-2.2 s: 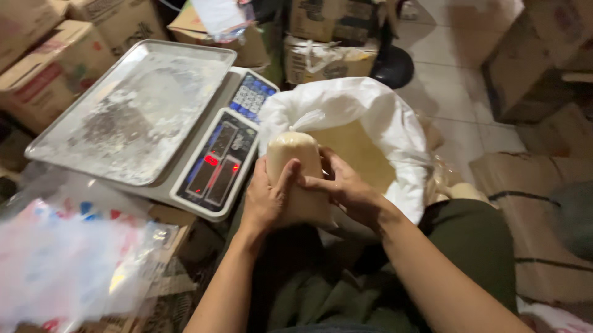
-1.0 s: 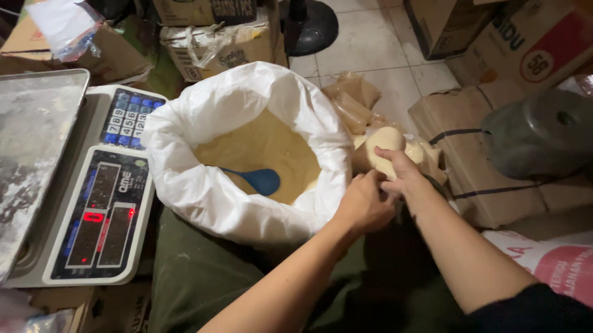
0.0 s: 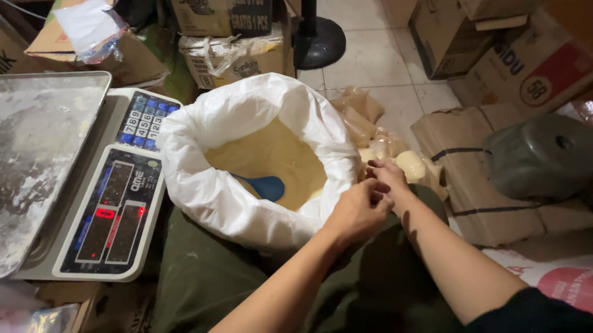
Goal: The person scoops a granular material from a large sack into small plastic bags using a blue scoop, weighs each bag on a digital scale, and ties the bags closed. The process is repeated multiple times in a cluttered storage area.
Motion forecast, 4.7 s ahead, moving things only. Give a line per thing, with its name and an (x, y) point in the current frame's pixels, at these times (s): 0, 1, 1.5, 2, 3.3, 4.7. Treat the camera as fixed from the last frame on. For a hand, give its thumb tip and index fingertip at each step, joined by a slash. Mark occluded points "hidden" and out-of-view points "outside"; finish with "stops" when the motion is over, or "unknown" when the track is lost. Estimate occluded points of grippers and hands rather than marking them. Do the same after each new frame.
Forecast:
small clear plastic bag: hidden hidden hidden outside outside (115, 239)
left hand: (390, 200)/(384, 191) (214, 209)/(216, 190) outside outside outside (85, 257)/(102, 218)
right hand: (373, 168)/(371, 162) (292, 161)/(297, 141) outside/(74, 315) outside (11, 312)/outside (235, 189)/(233, 194)

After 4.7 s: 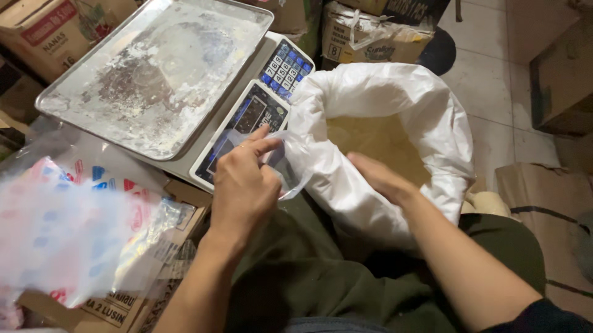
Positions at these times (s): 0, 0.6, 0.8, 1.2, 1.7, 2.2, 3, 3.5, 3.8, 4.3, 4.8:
small clear plastic bag: (283, 165) (278, 158) (284, 160) (281, 162) (282, 159) (296, 162) (297, 166) (294, 169) (297, 168) (297, 169) (300, 175)
left hand: (260, 169)/(275, 141) (270, 159)/(287, 133) (274, 159)/(291, 133) (270, 159)/(287, 133) (269, 158)/(286, 133) (278, 162)/(294, 138) (279, 165)/(297, 141) (274, 169)/(292, 142) (277, 168)/(295, 143) (282, 167)/(300, 141) (286, 172)/(303, 145)
right hand: (349, 162)/(339, 166) (352, 135)/(349, 133) (328, 140)/(332, 125) (322, 155)/(323, 128) (360, 140)/(400, 126) (366, 151)/(384, 113) (344, 178)/(356, 137) (360, 171)/(358, 175) (356, 160)/(360, 129) (347, 183)/(341, 161) (365, 177)/(364, 182)

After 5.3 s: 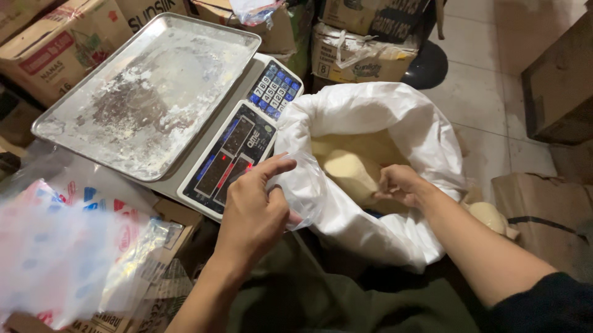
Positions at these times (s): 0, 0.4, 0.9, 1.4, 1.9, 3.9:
small clear plastic bag: (295, 196) (294, 215) (323, 183) (353, 162) (377, 167) (372, 171)
translucent plastic scoop: (352, 176) (363, 163) (396, 123) (443, 110) (472, 93) (517, 50)
left hand: (272, 191)/(291, 164) (284, 189)/(303, 157) (359, 141)/(356, 144) (388, 115)/(394, 122) (401, 110)/(417, 109) (371, 130)/(389, 91)
right hand: (380, 178)/(380, 178) (392, 172)/(378, 156) (446, 120)/(425, 101) (453, 87)/(475, 62) (454, 76)/(501, 28) (516, 16)/outside

